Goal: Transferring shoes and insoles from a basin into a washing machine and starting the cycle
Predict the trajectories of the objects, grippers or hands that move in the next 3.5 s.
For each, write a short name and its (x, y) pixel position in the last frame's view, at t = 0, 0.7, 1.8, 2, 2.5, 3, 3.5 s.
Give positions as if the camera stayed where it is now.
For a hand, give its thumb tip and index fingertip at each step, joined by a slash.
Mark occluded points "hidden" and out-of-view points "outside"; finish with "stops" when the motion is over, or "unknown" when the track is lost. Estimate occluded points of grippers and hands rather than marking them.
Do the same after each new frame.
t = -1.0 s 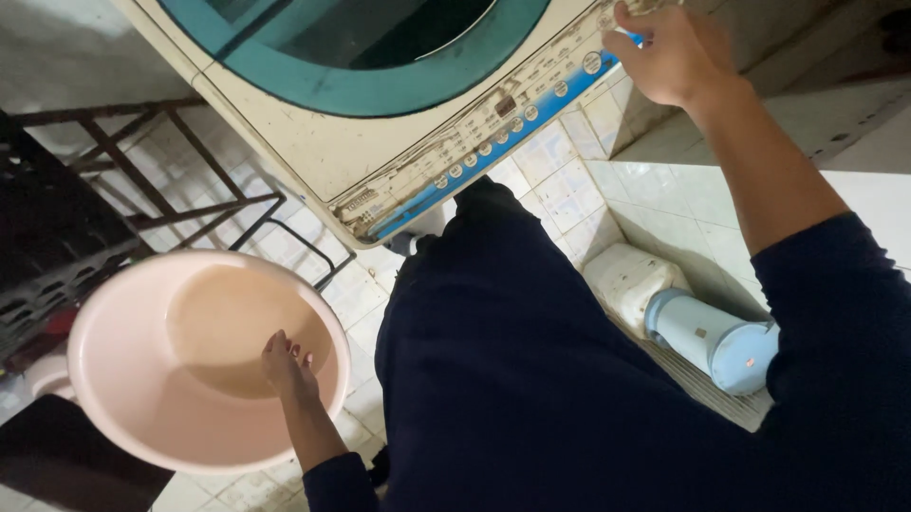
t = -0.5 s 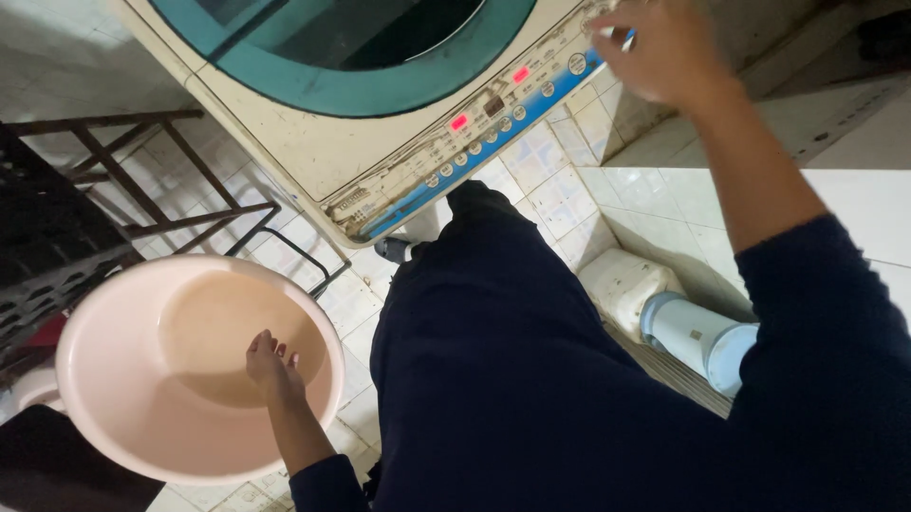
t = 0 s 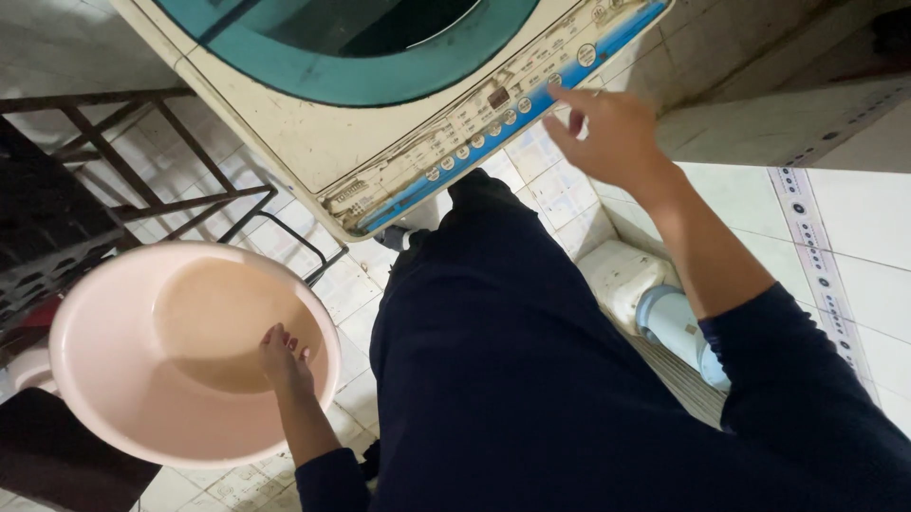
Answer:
left hand: (278, 329)/(281, 328) (277, 330)/(277, 328) (276, 328)/(277, 327) (276, 329)/(277, 329) (281, 319)/(277, 324) (286, 298)/(286, 298) (287, 299)/(286, 299)
right hand: (549, 118)/(549, 83) (603, 41)/(614, 6) (594, 44)/(603, 25) (541, 94)/(543, 62) (465, 202)/(477, 146) (549, 106)/(566, 58) (598, 33)/(609, 13)

